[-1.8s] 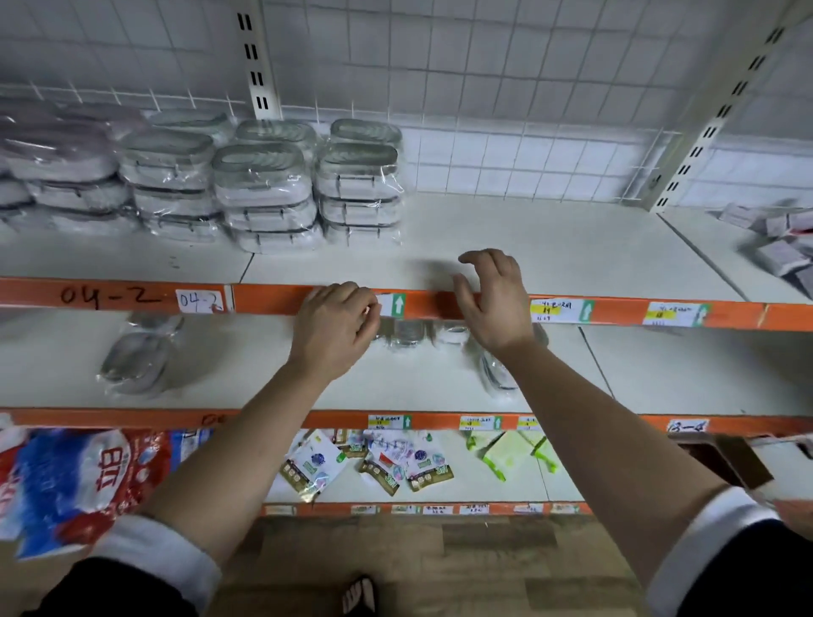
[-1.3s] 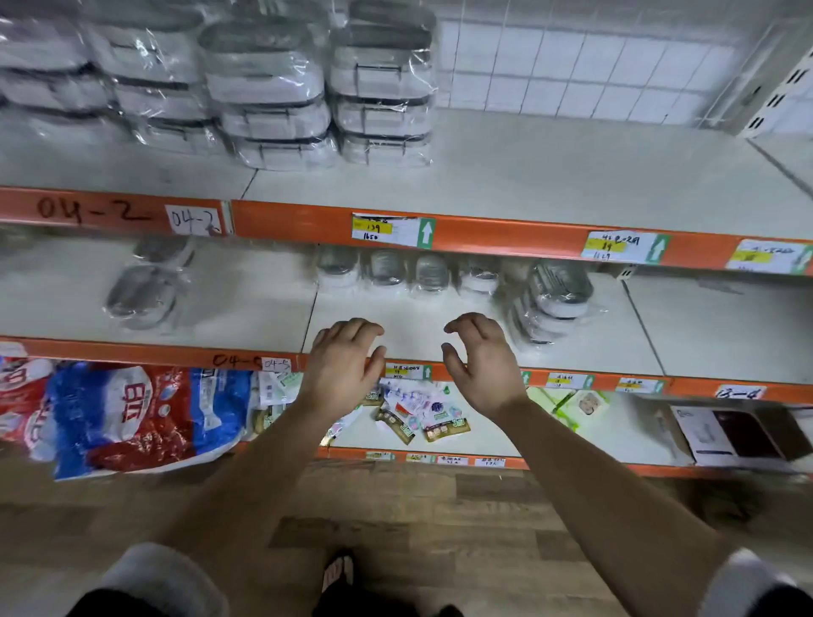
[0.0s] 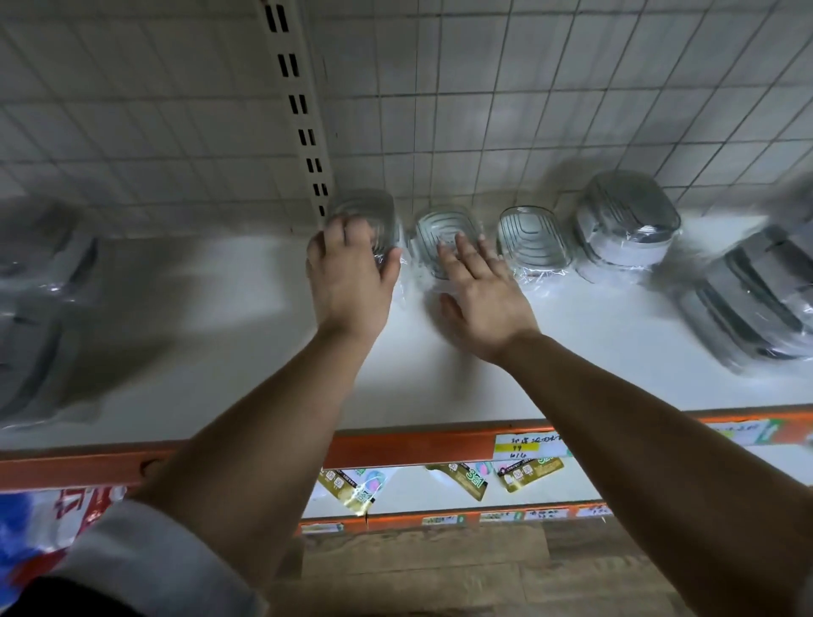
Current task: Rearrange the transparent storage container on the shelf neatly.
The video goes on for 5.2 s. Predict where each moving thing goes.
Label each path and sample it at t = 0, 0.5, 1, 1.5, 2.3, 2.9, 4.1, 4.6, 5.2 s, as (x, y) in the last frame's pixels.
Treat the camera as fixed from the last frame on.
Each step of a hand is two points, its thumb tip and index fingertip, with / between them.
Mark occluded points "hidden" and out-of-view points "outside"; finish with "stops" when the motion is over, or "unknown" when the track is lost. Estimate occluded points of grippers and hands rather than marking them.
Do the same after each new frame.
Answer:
clear lidded storage container: (367, 226) (362, 304) (485, 399) hidden hidden outside outside stops
clear lidded storage container: (447, 239) (474, 309) (694, 399) hidden hidden hidden outside outside outside
left hand: (392, 249)/(365, 240) (387, 345)/(361, 332) (540, 473)/(467, 435) unknown
right hand: (440, 291)/(445, 239) (458, 338)/(486, 313) (615, 452)/(633, 384) unknown

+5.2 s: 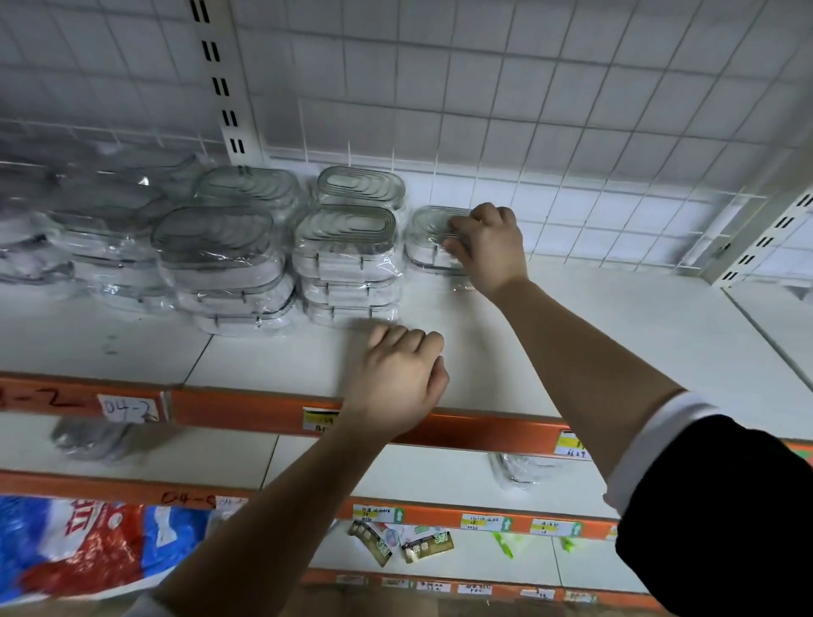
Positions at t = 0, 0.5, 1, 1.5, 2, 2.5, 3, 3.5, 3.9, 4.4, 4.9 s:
clear lidded storage container: (315, 396) (315, 396) (315, 396) (315, 396) (315, 396) (314, 397) (303, 430) (336, 493) (358, 568) (425, 524) (441, 385)
clear lidded storage container: (413, 399) (413, 399) (413, 399) (413, 399) (413, 399) (405, 394) (403, 434) (418, 483) (465, 540) (569, 495) (571, 377)
left hand: (428, 358)/(422, 362) (436, 362)/(430, 355) (485, 537)/(477, 506) (424, 547)/(422, 518) (333, 441)/(329, 414) (319, 419)/(312, 396) (319, 449)/(305, 437) (341, 527)/(330, 477) outside/(349, 536) (420, 593)/(411, 494) (443, 421)/(448, 366)
right hand: (449, 239)/(453, 227) (506, 317)/(514, 288) (590, 489)/(584, 469) (474, 534)/(470, 508) (404, 471)/(404, 438) (393, 420)/(403, 391) (395, 453)/(411, 437) (408, 511)/(428, 487) (456, 584)/(476, 546) (578, 548)/(589, 503) (601, 405)/(582, 369)

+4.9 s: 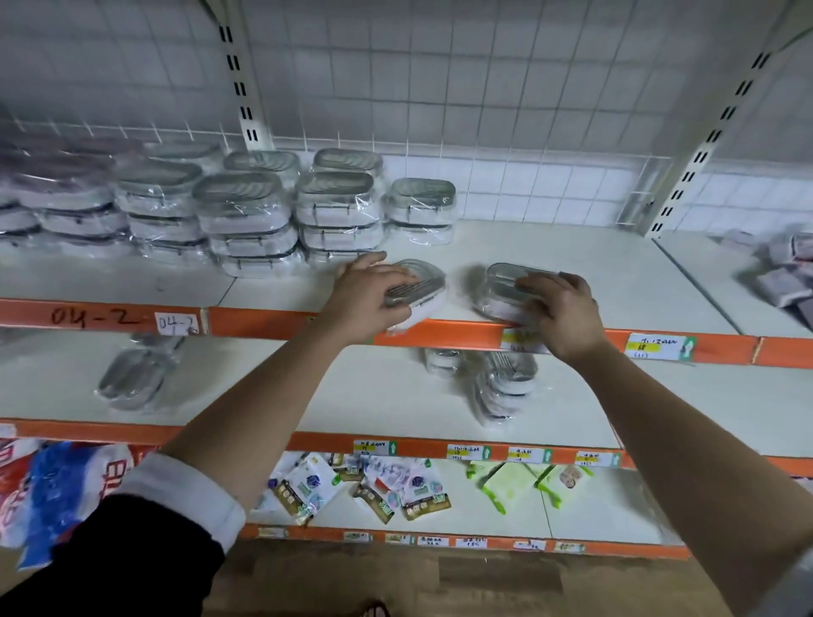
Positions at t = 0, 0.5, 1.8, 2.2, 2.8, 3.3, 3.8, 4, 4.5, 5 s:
clear lidded storage container: (409, 293) (431, 256) (419, 259) stops
clear lidded storage container: (514, 294) (507, 275) (464, 229) (415, 224) (422, 231) stops
clear lidded storage container: (511, 371) (511, 371) (511, 371) (511, 371) (511, 371) (511, 371) (511, 371) (511, 371) (520, 363) (574, 410)
clear lidded storage container: (503, 394) (503, 394) (503, 394) (503, 394) (503, 394) (503, 394) (503, 394) (503, 394) (503, 394) (507, 367)
left hand: (409, 311)/(414, 280) (436, 279)/(428, 258) (390, 285)/(385, 294) (392, 286)/(385, 295) (398, 288)/(393, 290) (484, 390)/(478, 372) (491, 434)/(484, 422) (486, 429)/(482, 418) (490, 423)/(487, 413) (531, 390)/(512, 368)
right hand: (533, 307)/(519, 284) (505, 290)/(514, 275) (461, 247)/(477, 227) (413, 237)/(421, 219) (456, 247)/(464, 227) (544, 355)/(539, 343) (518, 413)/(522, 392) (501, 389)/(512, 361) (514, 374)/(522, 366) (565, 422)/(577, 415)

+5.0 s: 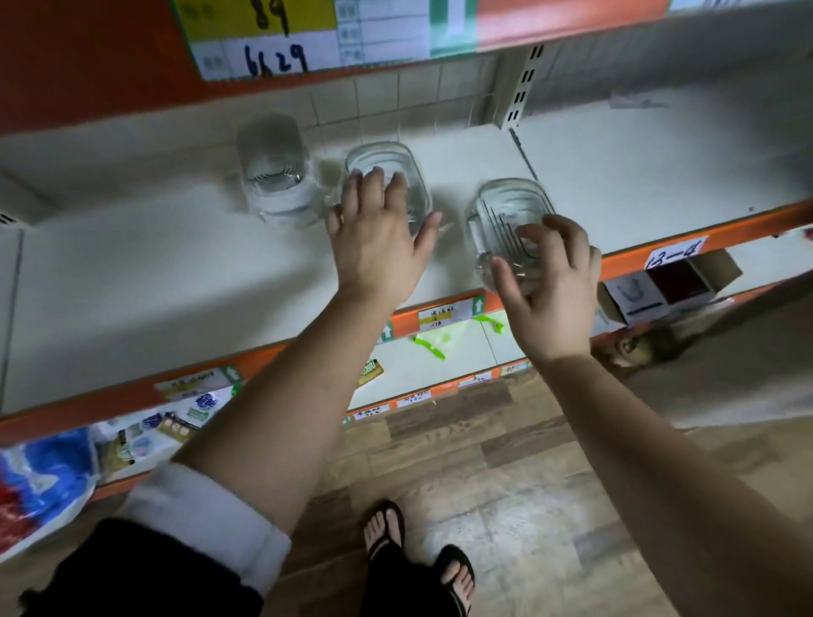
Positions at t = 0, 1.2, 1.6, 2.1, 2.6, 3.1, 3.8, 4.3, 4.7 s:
clear lidded storage container: (513, 229) outside hidden outside outside outside outside outside hidden
clear lidded storage container: (387, 182) (328, 557) hidden hidden hidden outside outside hidden hidden
left hand: (433, 215)/(395, 182) (441, 610)/(346, 473) unknown
right hand: (500, 258)/(520, 237) (727, 515)/(746, 401) unknown

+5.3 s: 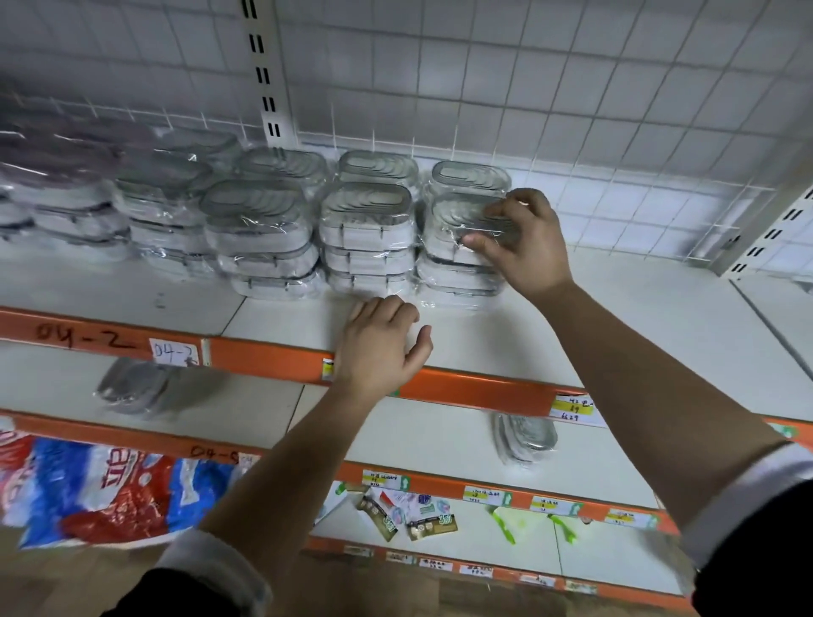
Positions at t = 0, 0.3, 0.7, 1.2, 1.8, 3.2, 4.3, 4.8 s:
clear lidded storage container: (532, 433) (532, 433) (532, 433) (532, 433) (532, 433) (611, 491) (698, 461) (595, 357)
clear lidded storage container: (522, 455) (522, 455) (522, 455) (522, 455) (522, 455) (525, 456) (508, 420) (475, 360)
left hand: (421, 326)/(408, 325) (421, 327)/(409, 327) (422, 330)/(410, 326) (485, 488)/(480, 466) (493, 506)/(492, 494) (538, 485)/(519, 455) (526, 466)/(486, 405) (497, 392)/(449, 348)
right hand: (465, 241)/(485, 220) (450, 231)/(471, 216) (498, 256)/(522, 214) (571, 465)/(568, 454) (516, 450)/(529, 423) (594, 511)/(607, 500) (668, 471)/(678, 442) (607, 383)/(594, 339)

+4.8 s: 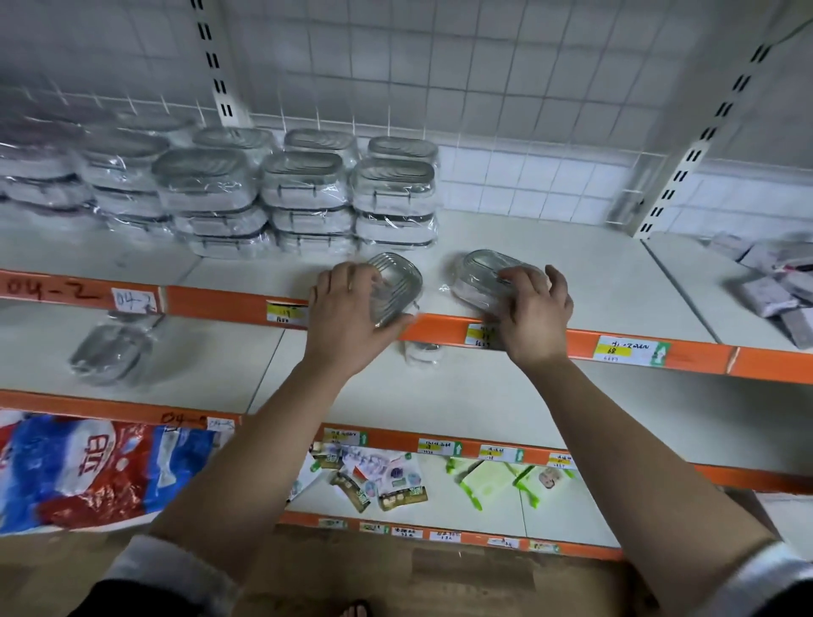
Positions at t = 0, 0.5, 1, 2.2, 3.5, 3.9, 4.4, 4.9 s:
clear lidded storage container: (492, 282) (462, 252) (462, 242) (486, 229) (379, 148) (391, 156) hidden hidden
clear lidded storage container: (390, 288) (392, 134) (413, 125) (402, 122) (402, 122) (402, 122) hidden hidden
left hand: (411, 316)/(373, 283) (408, 168)/(377, 130) (416, 140)/(411, 109) (374, 256)/(367, 262) (370, 262)/(365, 272) (391, 306)/(391, 298) (397, 425)/(392, 411) (383, 405)/(382, 389)
right hand: (511, 312)/(503, 278) (461, 268)/(481, 255) (463, 263)/(482, 254) (490, 249)/(507, 244) (398, 171)/(412, 135) (451, 251)/(457, 227) (456, 413)/(455, 397) (424, 385)/(431, 371)

